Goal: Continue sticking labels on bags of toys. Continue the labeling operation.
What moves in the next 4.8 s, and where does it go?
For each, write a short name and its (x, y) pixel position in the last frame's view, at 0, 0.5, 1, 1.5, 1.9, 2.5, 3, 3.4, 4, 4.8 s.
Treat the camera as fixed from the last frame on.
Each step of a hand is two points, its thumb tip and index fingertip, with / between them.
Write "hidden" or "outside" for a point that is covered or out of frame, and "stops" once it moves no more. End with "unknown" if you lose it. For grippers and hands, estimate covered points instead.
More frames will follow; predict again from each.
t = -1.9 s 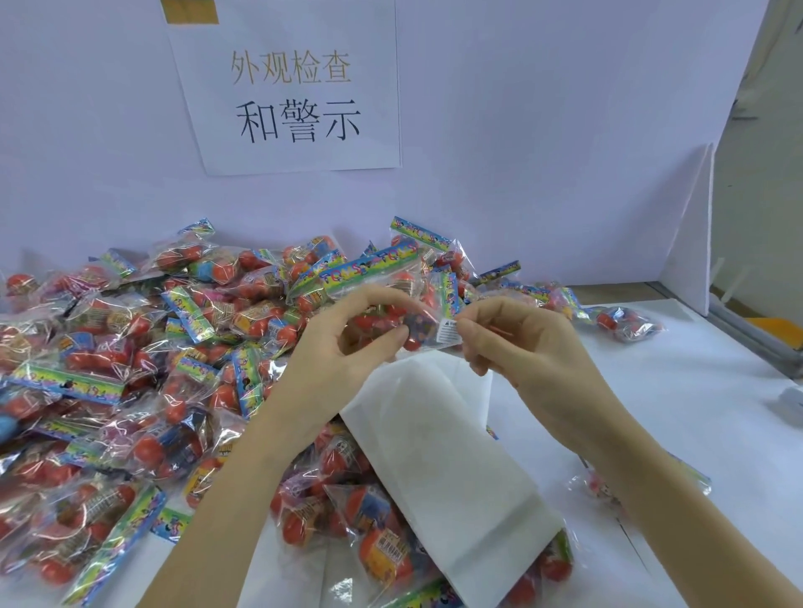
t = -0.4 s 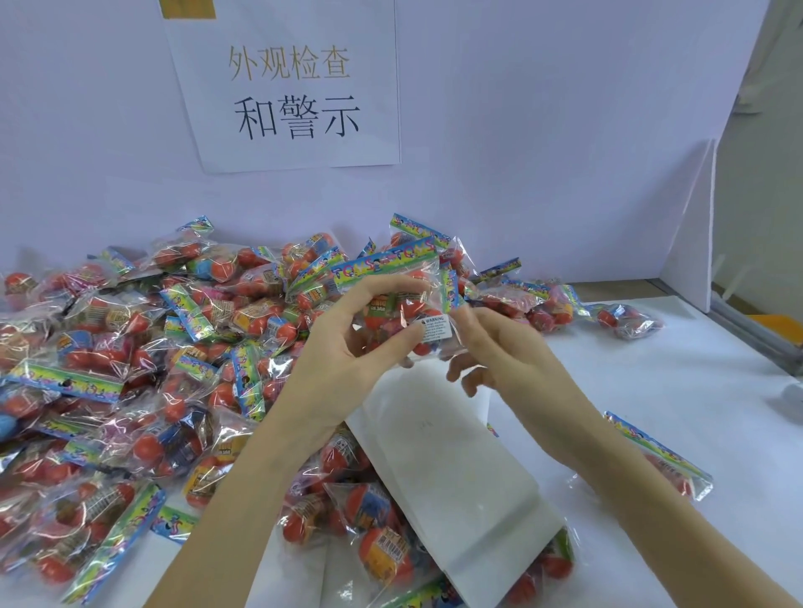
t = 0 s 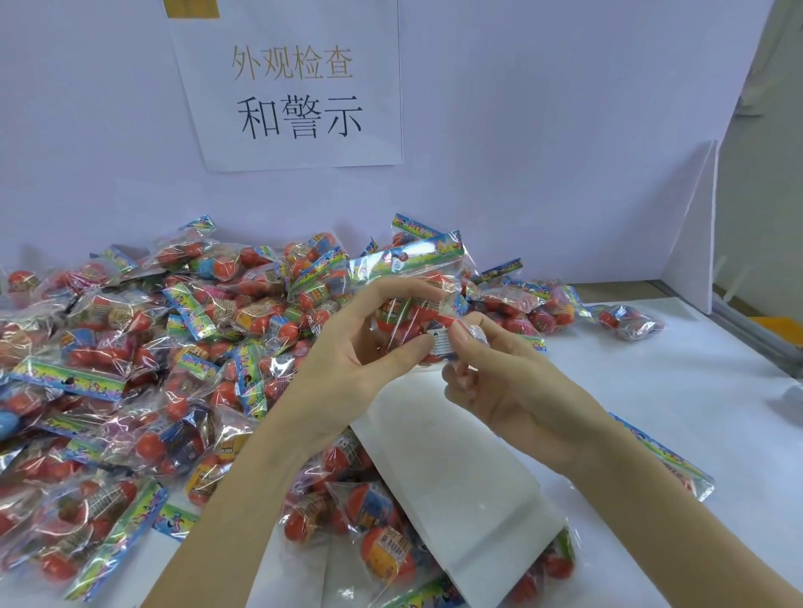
clear bag of red toy eggs: (409, 298) (402, 308) (428, 312) hidden hidden hidden hidden hidden hidden hidden
clear bag of red toy eggs: (659, 466) (659, 466) (659, 466) (659, 466) (659, 466) (601, 380) (549, 302) hidden hidden hidden
left hand: (429, 341)/(435, 298) (436, 336)/(433, 291) (413, 309)/(364, 246) (367, 298)/(393, 311) (374, 302)/(400, 328) (376, 305)/(398, 327) (392, 320)/(405, 334) (452, 351)/(442, 316) (415, 328)/(426, 324) (456, 334)/(446, 281)
right hand: (448, 334)/(461, 347) (436, 335)/(441, 352) (444, 336)/(432, 360) (498, 309)/(487, 306) (567, 428)/(544, 383) (550, 424)/(535, 371) (517, 319)/(507, 291) (505, 315)/(481, 308) (490, 300)/(488, 321) (547, 266)/(516, 305)

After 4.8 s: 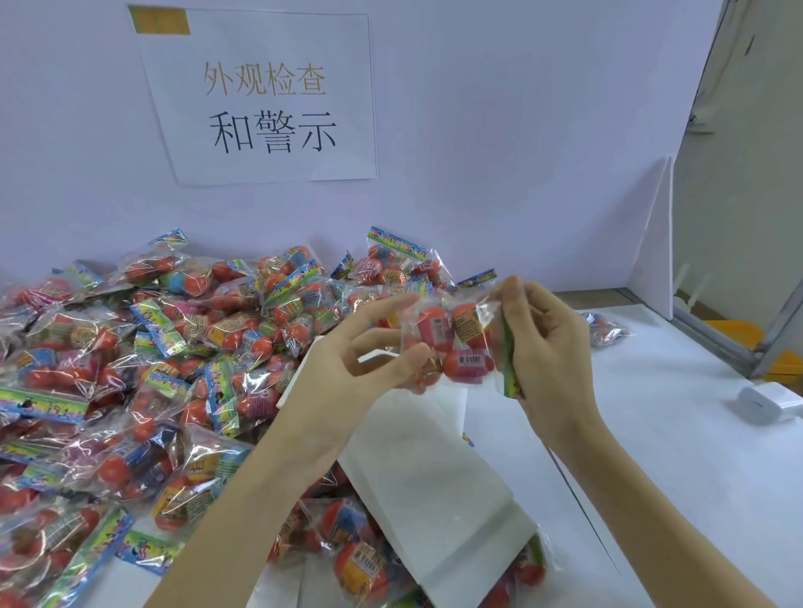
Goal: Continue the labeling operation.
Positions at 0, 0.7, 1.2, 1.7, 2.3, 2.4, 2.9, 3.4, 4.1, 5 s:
left hand: (425, 347)/(416, 295) (387, 344)/(378, 301) (390, 331)/(394, 341) (383, 322)/(379, 317) (377, 318)/(385, 316) (370, 315)/(375, 311) (384, 302)/(388, 281) (376, 316)/(377, 339) (380, 311)/(378, 323) (386, 307)/(400, 331)
right hand: (512, 279)/(485, 316) (462, 313)/(454, 297) (483, 293)/(468, 294) (432, 338)/(429, 325) (469, 305)/(452, 337) (480, 290)/(445, 325) (437, 349)/(431, 313) (457, 319)/(430, 325) (442, 330)/(439, 344) (444, 324)/(449, 361)

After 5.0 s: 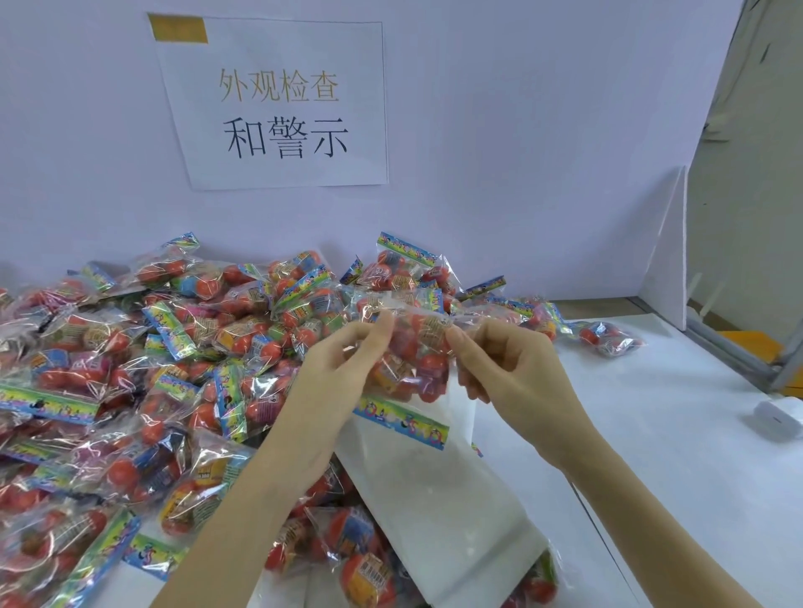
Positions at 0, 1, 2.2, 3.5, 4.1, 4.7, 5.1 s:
clear bag of red toy eggs: (406, 370) (418, 316) (393, 302) (390, 315) (388, 312) stops
white sheet of warning stickers: (437, 486) (437, 486) (418, 440) (395, 391) (383, 403) stops
small white warning sticker: hidden hidden hidden (433, 357) (412, 367) stops
left hand: (398, 314)/(410, 339) (388, 333)/(392, 329) (381, 350)/(407, 355) (408, 381)/(398, 361) (388, 342)/(387, 363) stops
right hand: (455, 333)/(459, 370) (444, 333)/(414, 349) (426, 454)/(419, 368) (436, 356)/(434, 341) (424, 367)/(418, 353) (424, 365)/(420, 359) (423, 369)/(421, 361)

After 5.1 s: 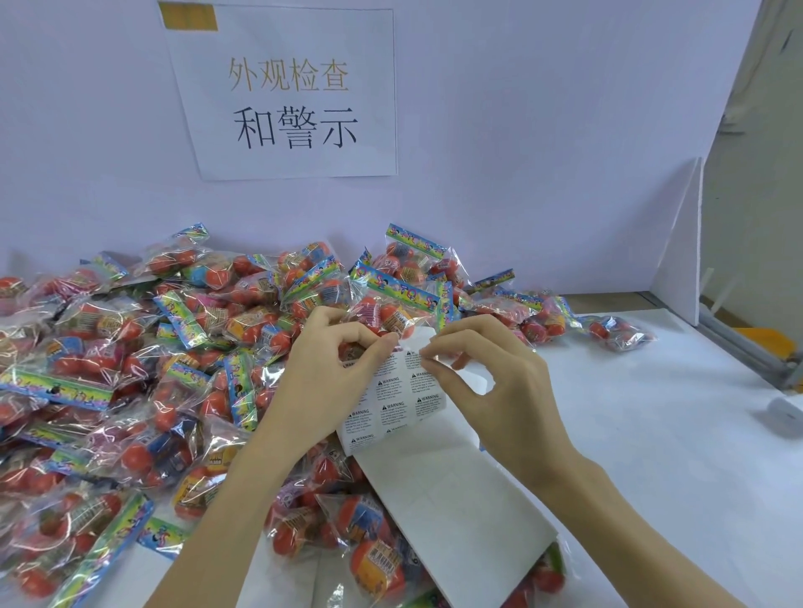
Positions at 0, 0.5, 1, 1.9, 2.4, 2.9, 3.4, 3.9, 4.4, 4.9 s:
clear bag of red toy eggs: (391, 303) (369, 280) (406, 310) (399, 306) (409, 307) (413, 314) (405, 314) (416, 320) (418, 322) (406, 303)
white sheet of warning stickers: (395, 395) (420, 405) (424, 467) stops
small white warning sticker: (419, 357) (457, 316) (436, 342) (466, 311) (466, 312) (472, 307) (444, 321) (437, 362) (435, 370) (436, 337)
left hand: (397, 335)/(391, 357) (370, 313)/(392, 299) (425, 354)/(414, 313) (422, 335)/(398, 298) (408, 338)/(406, 315) (412, 321)/(401, 299) (425, 328)/(421, 318) (412, 330)/(410, 318) (435, 350)/(414, 308) (425, 330)/(410, 301)
right hand: (433, 360)/(431, 352) (471, 317)/(466, 319) (447, 338)/(448, 343) (482, 311)/(476, 316) (481, 311)/(473, 318) (484, 308)/(467, 304) (458, 319)/(434, 326) (445, 356)/(444, 367) (442, 361)/(440, 369) (462, 317)/(436, 337)

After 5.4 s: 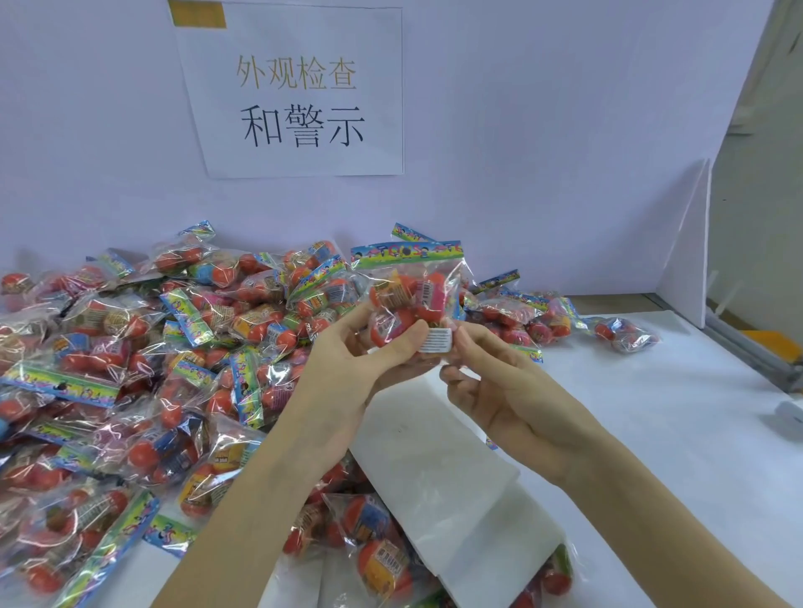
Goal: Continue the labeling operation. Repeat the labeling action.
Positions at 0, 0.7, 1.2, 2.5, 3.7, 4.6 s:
clear bag of red toy eggs: (409, 301) (774, 251) hidden hidden hidden hidden
clear bag of red toy eggs: hidden (417, 310) (417, 310) (416, 371) (430, 349) (422, 323)
left hand: (431, 331)/(421, 301) (347, 297)/(375, 321) (405, 347)/(410, 341) (400, 313)/(400, 333) (395, 299)/(411, 297) (420, 320)/(400, 329)
right hand: (458, 337)/(432, 330) (565, 264)/(514, 268) (457, 347)/(440, 319) (457, 335)/(438, 335) (490, 312)/(466, 315) (474, 333)/(456, 332)

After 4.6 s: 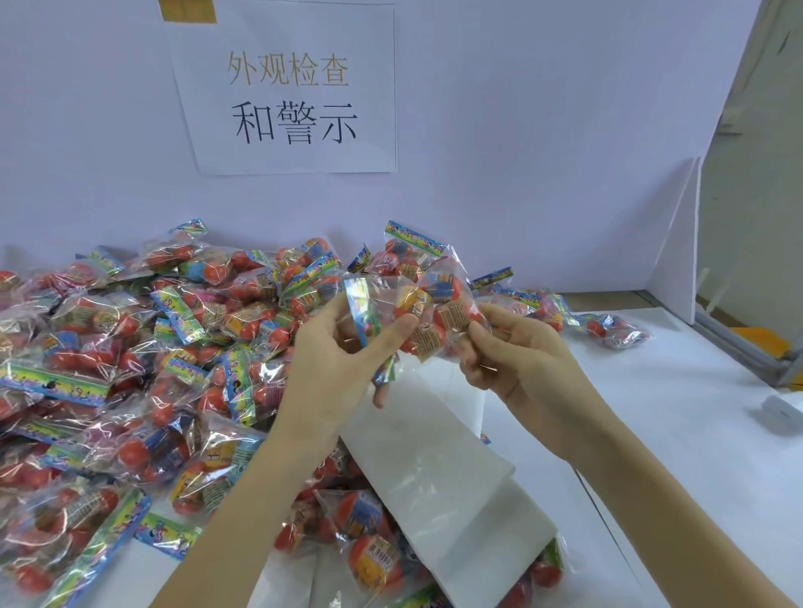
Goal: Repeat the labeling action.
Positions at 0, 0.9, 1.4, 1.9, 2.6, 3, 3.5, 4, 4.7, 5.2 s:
clear bag of red toy eggs: (414, 320) (436, 383) (410, 348) (428, 374) (428, 356) (427, 372) (429, 342) (427, 363) (423, 333) (409, 335)
left hand: (411, 317)/(391, 325) (394, 314)/(389, 311) (416, 325)/(410, 309) (406, 310)/(414, 336) (384, 309)/(401, 301) (396, 306)/(404, 322) (420, 344)/(426, 324) (409, 326)/(422, 323) (403, 319)/(401, 308) (408, 333)/(368, 265)
right hand: (465, 329)/(448, 328) (462, 324)/(439, 330) (463, 323)/(433, 310) (460, 319)/(458, 348) (446, 336)/(436, 337) (455, 323)/(431, 331) (461, 339)/(436, 321) (474, 316)/(454, 334) (429, 361)/(423, 325) (450, 349)/(448, 280)

